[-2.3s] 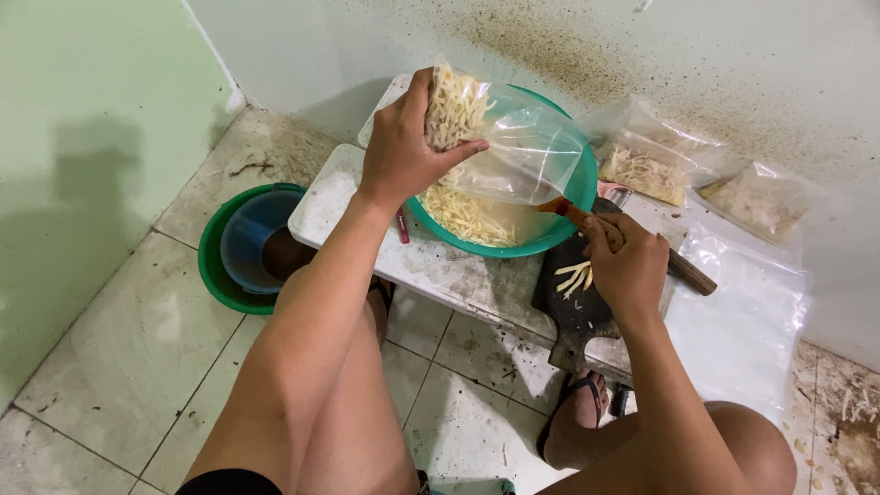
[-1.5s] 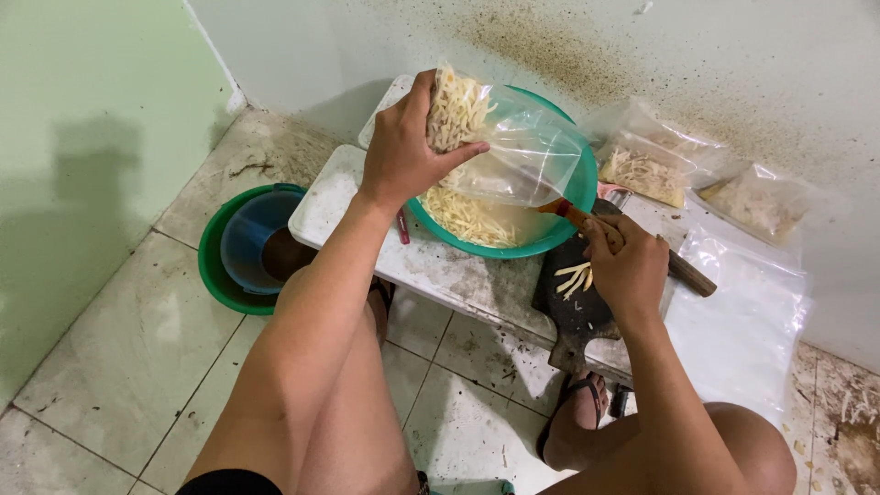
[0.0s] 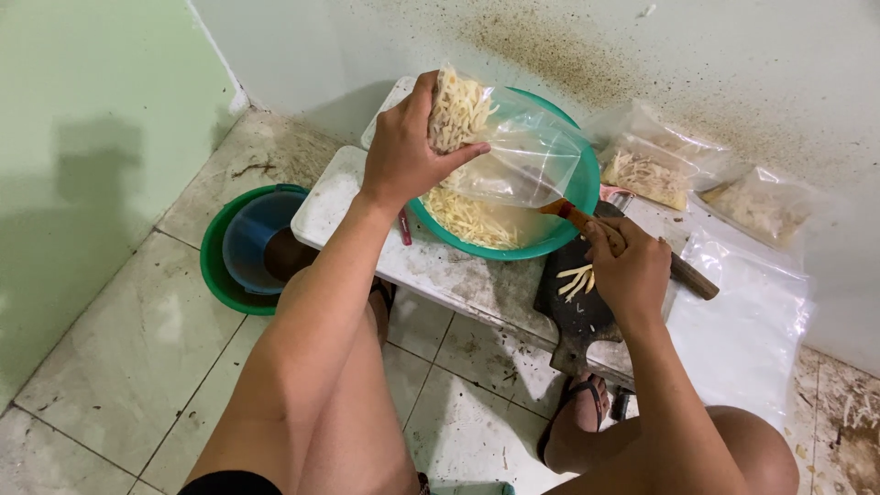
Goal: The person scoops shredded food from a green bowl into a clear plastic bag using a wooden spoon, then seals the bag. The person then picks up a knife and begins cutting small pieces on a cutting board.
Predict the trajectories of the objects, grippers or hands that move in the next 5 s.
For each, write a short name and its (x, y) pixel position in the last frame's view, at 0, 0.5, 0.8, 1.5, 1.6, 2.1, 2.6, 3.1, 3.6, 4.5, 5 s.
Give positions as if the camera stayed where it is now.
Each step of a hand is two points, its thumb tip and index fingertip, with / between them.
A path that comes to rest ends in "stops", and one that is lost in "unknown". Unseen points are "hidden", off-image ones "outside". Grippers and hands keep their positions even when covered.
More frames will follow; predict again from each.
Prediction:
clear plastic bag of shredded food: (495, 140) (496, 134) (496, 131) (428, 92) (406, 97) (445, 126) (439, 128) (497, 126) (505, 130) (576, 135) (549, 127)
wooden spoon: (575, 214) (581, 208) (580, 208) (576, 202) (575, 191) (595, 119) (565, 188) (582, 182) stops
left hand: (490, 142)/(445, 74) (489, 139)/(446, 66) (488, 136)/(446, 68) (390, 80)/(376, 78) (358, 93)/(374, 91) (395, 125)/(395, 125) (388, 125)/(374, 145) (455, 130)/(425, 148) (465, 128)/(436, 147) (509, 131)/(478, 83) (489, 106)/(480, 122)
right hand: (593, 227)/(598, 223) (607, 217)/(609, 212) (604, 214)/(615, 212) (603, 208)/(616, 212) (611, 191)/(621, 193) (628, 80)/(639, 77) (618, 176)/(633, 161) (567, 133)/(573, 121) (563, 137)/(601, 121) (633, 129)/(653, 114) (637, 123)/(635, 106)

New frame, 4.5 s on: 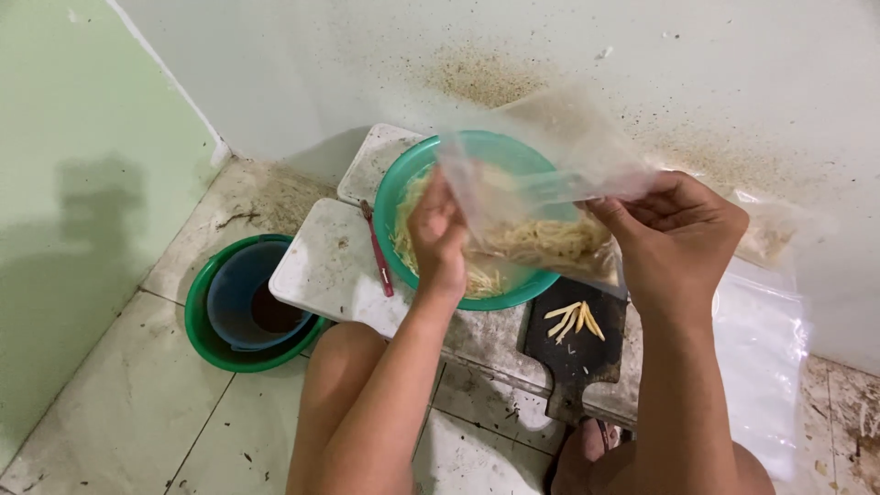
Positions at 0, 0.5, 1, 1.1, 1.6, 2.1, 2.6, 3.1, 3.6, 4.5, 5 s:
clear plastic bag of shredded food: (543, 206) (513, 204) (503, 218) (517, 222) (621, 282) (602, 375) (562, 431) (567, 414) (558, 405) (559, 411) (548, 411)
left hand: (474, 207)/(443, 155) (449, 192)/(443, 204) (437, 172)/(447, 185) (446, 177)/(457, 185) (594, 296)/(588, 285) (573, 381)/(556, 370) (518, 424)/(536, 410) (519, 423)/(509, 392) (497, 405)/(492, 391) (496, 429)/(512, 367) (536, 412)/(512, 393)
right hand: (599, 198)/(617, 184) (602, 193)/(598, 178) (539, 203)/(563, 218) (563, 199)/(568, 208) (691, 259)/(675, 266) (654, 395)/(630, 399) (622, 453)/(611, 451) (629, 424)/(610, 441) (621, 417)/(607, 439) (608, 413)/(612, 407) (600, 418)/(604, 414)

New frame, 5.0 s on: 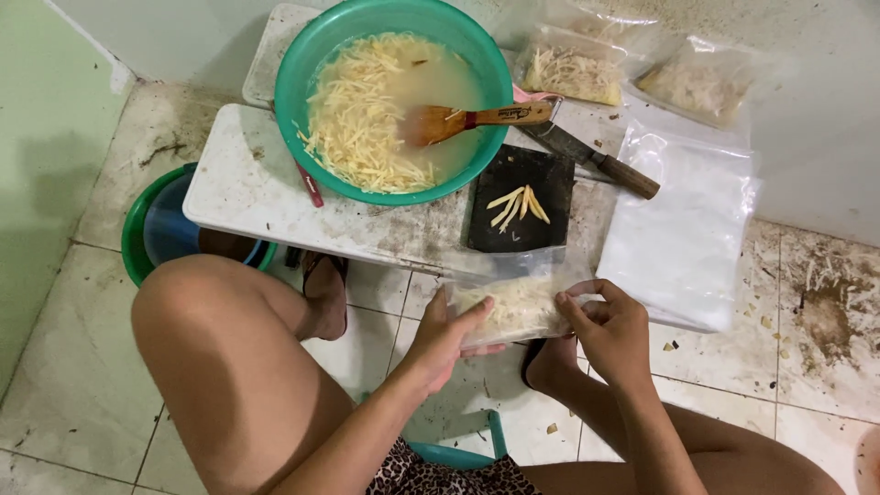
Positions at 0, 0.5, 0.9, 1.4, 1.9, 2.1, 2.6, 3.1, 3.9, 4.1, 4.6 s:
clear plastic bag of shredded food: (509, 302) (514, 258) (558, 182) (565, 159) (546, 184) (552, 184) (546, 187) (706, 105) (701, 73) (698, 77) (716, 75)
left hand: (492, 303)/(473, 291) (497, 268)/(470, 249) (518, 206)/(504, 151) (517, 159)/(515, 127) (503, 165)/(488, 174) (508, 160)/(500, 167) (520, 170)/(522, 180) (529, 173)/(559, 174) (487, 272)/(493, 265) (487, 261)/(492, 264) (492, 257)/(494, 265)
right hand: (561, 301)/(566, 297) (569, 261)/(577, 255) (609, 212)/(618, 219) (644, 160)/(655, 153) (604, 175)/(593, 189) (639, 168)/(607, 178) (574, 222)/(562, 163) (719, 137)/(716, 128) (722, 82)/(753, 45) (723, 84)/(743, 63) (735, 99)/(748, 65)

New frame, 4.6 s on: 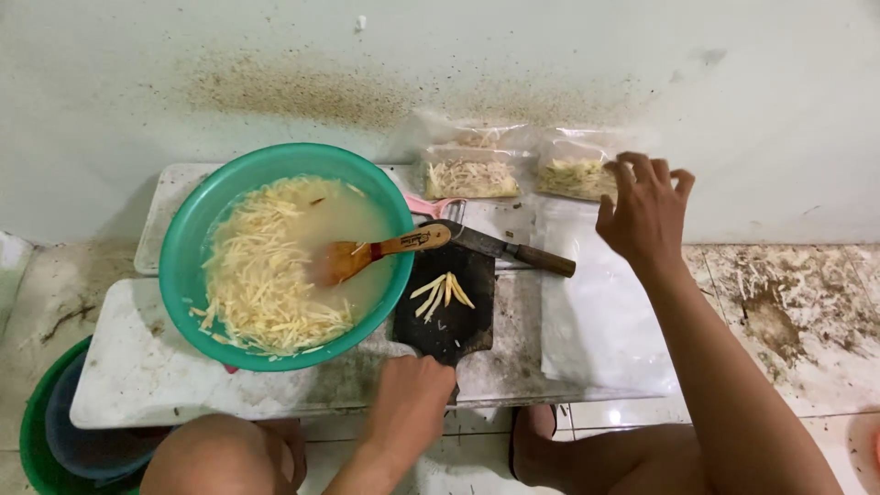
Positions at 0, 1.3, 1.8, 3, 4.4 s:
knife with dark wooden handle: (500, 247) (508, 258) (521, 338) (501, 374) (496, 396)
small bunch of pale yellow food strips: (441, 293) (441, 293) (441, 293) (436, 307) (442, 324)
left hand: (425, 391)/(429, 400) (456, 374)/(430, 392) (458, 390)/(436, 412) (435, 330)/(432, 337) (440, 377)/(441, 378)
right hand: (609, 192)/(609, 165) (534, 279)/(538, 260) (550, 375)/(552, 351) (528, 417)/(535, 397) (508, 436)/(517, 407)

